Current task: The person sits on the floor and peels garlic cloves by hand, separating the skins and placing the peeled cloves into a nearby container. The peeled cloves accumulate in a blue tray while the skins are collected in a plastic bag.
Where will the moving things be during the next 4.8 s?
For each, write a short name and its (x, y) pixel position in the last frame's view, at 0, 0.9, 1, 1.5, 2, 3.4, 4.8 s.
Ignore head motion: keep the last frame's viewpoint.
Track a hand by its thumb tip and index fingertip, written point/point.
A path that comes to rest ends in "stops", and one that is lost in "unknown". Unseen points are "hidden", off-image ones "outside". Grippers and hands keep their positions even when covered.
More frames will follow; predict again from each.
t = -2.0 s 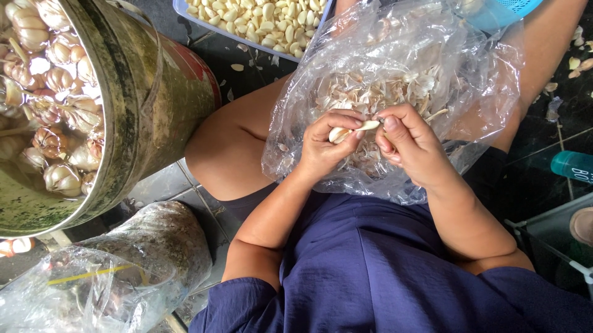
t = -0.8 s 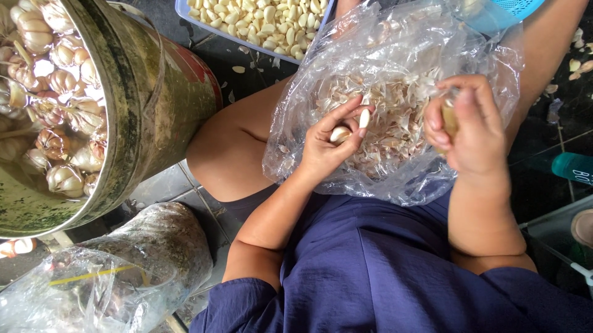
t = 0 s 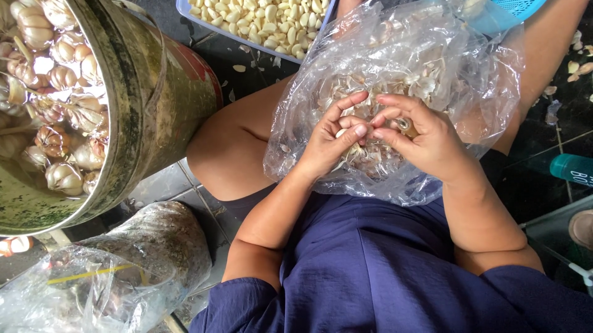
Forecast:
small wooden-handled knife: (405, 127) (407, 119) (411, 118) (377, 39) (366, 129) (390, 132) hidden
garlic clove: (368, 128) (374, 121) (378, 115) hidden hidden hidden hidden
garlic clove: hidden hidden hidden hidden hidden (363, 115) (367, 128)
left hand: (363, 128)/(362, 93) (373, 139)/(366, 95) (368, 136)/(361, 94) (326, 100)/(357, 93) (320, 168)/(313, 86) (365, 121)/(366, 105) (371, 141)/(367, 128)
right hand: (377, 133)/(378, 97) (382, 126)/(387, 80) (390, 121)/(394, 77) (335, 42)/outside (337, 140)/(343, 109) (399, 115)/(388, 105) (383, 123)/(378, 124)

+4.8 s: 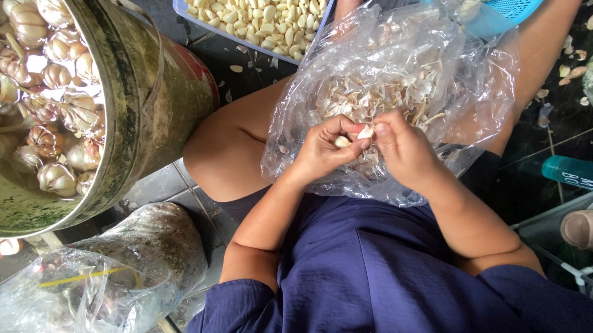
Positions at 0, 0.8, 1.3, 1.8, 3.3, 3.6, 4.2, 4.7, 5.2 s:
partial garlic bulb with stem: (342, 142) (343, 143) (334, 138) (335, 138) (328, 132) (334, 139) (339, 129) (348, 132) (351, 134)
garlic clove: (365, 132) (365, 137) (359, 125) (361, 126) (350, 117) (368, 133) hidden hidden hidden
left hand: (370, 145)/(365, 132) (362, 151)/(371, 126) (357, 136)/(358, 108) (361, 137)/(361, 110) (349, 124)/(349, 103) (362, 138)/(357, 99) (351, 137)/(309, 77) (346, 140)/(333, 80) (353, 143)/(343, 87)
right hand: (381, 127)/(376, 128) (401, 110)/(390, 114) (385, 131)/(384, 124) (380, 133)/(371, 127) (401, 132)/(392, 104) (369, 139)/(363, 116) (358, 128)/(343, 113) (361, 140)/(360, 115) (374, 132)/(363, 114)

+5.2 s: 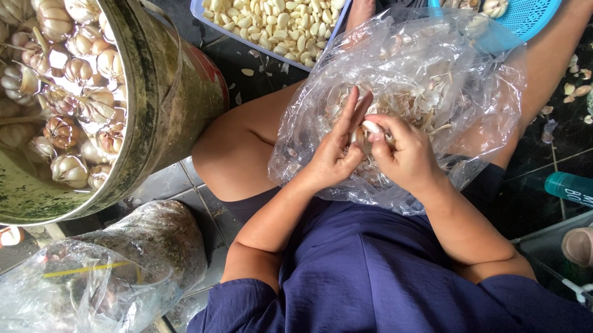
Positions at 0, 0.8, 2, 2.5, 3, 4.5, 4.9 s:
small wooden-handled knife: (389, 139) (404, 153) (400, 141) (383, 131) hidden hidden hidden
partial garlic bulb with stem: (358, 137) (343, 131) (343, 144) (344, 140) (347, 141) (355, 139) (350, 133)
left hand: (359, 147)/(352, 90) (347, 125)/(360, 96) (370, 146)/(365, 133) (369, 136)/(367, 125) (376, 141)/(372, 132) (375, 150)/(379, 123) (375, 141)/(373, 117)
right hand: (380, 136)/(369, 118) (409, 111)/(398, 115) (404, 114)/(386, 118) (390, 131)/(377, 119) (386, 131)/(380, 123) (409, 106)/(399, 104) (399, 125)/(390, 119)

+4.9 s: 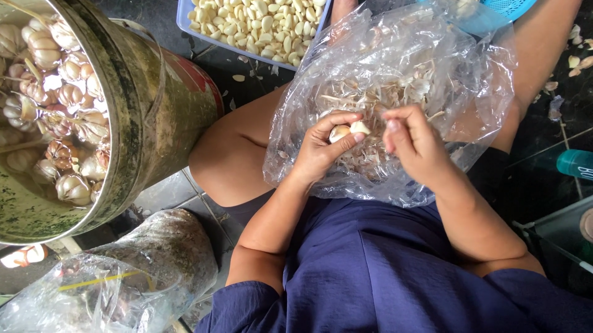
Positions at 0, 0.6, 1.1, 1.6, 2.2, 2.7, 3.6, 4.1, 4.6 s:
small wooden-handled knife: hidden hidden hidden (401, 130) (400, 128) (409, 131) (396, 113) (373, 131) (371, 137)
partial garlic bulb with stem: (339, 134) (341, 135) (342, 135) (343, 136) (346, 139) (338, 132) (343, 129) (340, 119) (349, 123)
garlic clove: (359, 129) (362, 129) (364, 128) (366, 127) (370, 131) (361, 120) (366, 108) hidden hidden
left hand: (365, 140)/(361, 116) (369, 139)/(365, 116) (371, 139)/(367, 116) (366, 133)/(365, 114) (372, 142)/(374, 120) (352, 123)/(357, 108) (337, 130)/(347, 86) (336, 130)/(329, 85) (340, 132)/(348, 90)
right hand: (390, 122)/(381, 116) (383, 131)/(368, 128) (381, 128)/(372, 123) (378, 127)/(379, 120) (382, 128)/(385, 126) (391, 131)/(393, 132) (374, 118)/(369, 101) (354, 131)/(359, 122) (350, 137)/(358, 121)

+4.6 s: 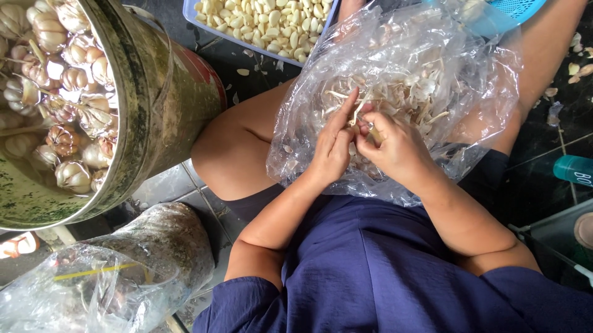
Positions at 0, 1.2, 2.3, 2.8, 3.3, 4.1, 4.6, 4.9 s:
small wooden-handled knife: (375, 135) (393, 128) hidden hidden hidden hidden hidden hidden
partial garlic bulb with stem: (354, 120) hidden (339, 139) (340, 137) (342, 142) hidden hidden hidden
left hand: (345, 129)/(354, 87) (368, 139)/(373, 126) (368, 133)/(367, 121) (369, 130)/(368, 117) (368, 139)/(367, 130) (367, 134)/(369, 115) (365, 134)/(363, 122) (364, 131)/(365, 117)
right hand: (354, 135)/(363, 119) (380, 134)/(368, 122) (387, 135)/(379, 122) (387, 140)/(381, 126) (397, 126)/(386, 117) (407, 114)/(395, 105) (385, 135)/(374, 126) (386, 131)/(375, 121)

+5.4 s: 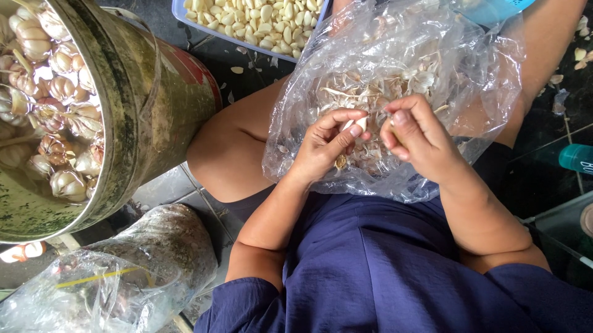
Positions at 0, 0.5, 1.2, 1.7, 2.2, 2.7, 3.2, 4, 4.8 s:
right hand: (399, 115)/(383, 111) (381, 124)/(371, 120) (380, 125)/(369, 119) (378, 132)/(368, 121) (386, 126)/(371, 121) (384, 129)/(374, 126) (390, 116)/(377, 115) (400, 111)/(385, 109) (390, 115)/(381, 116)

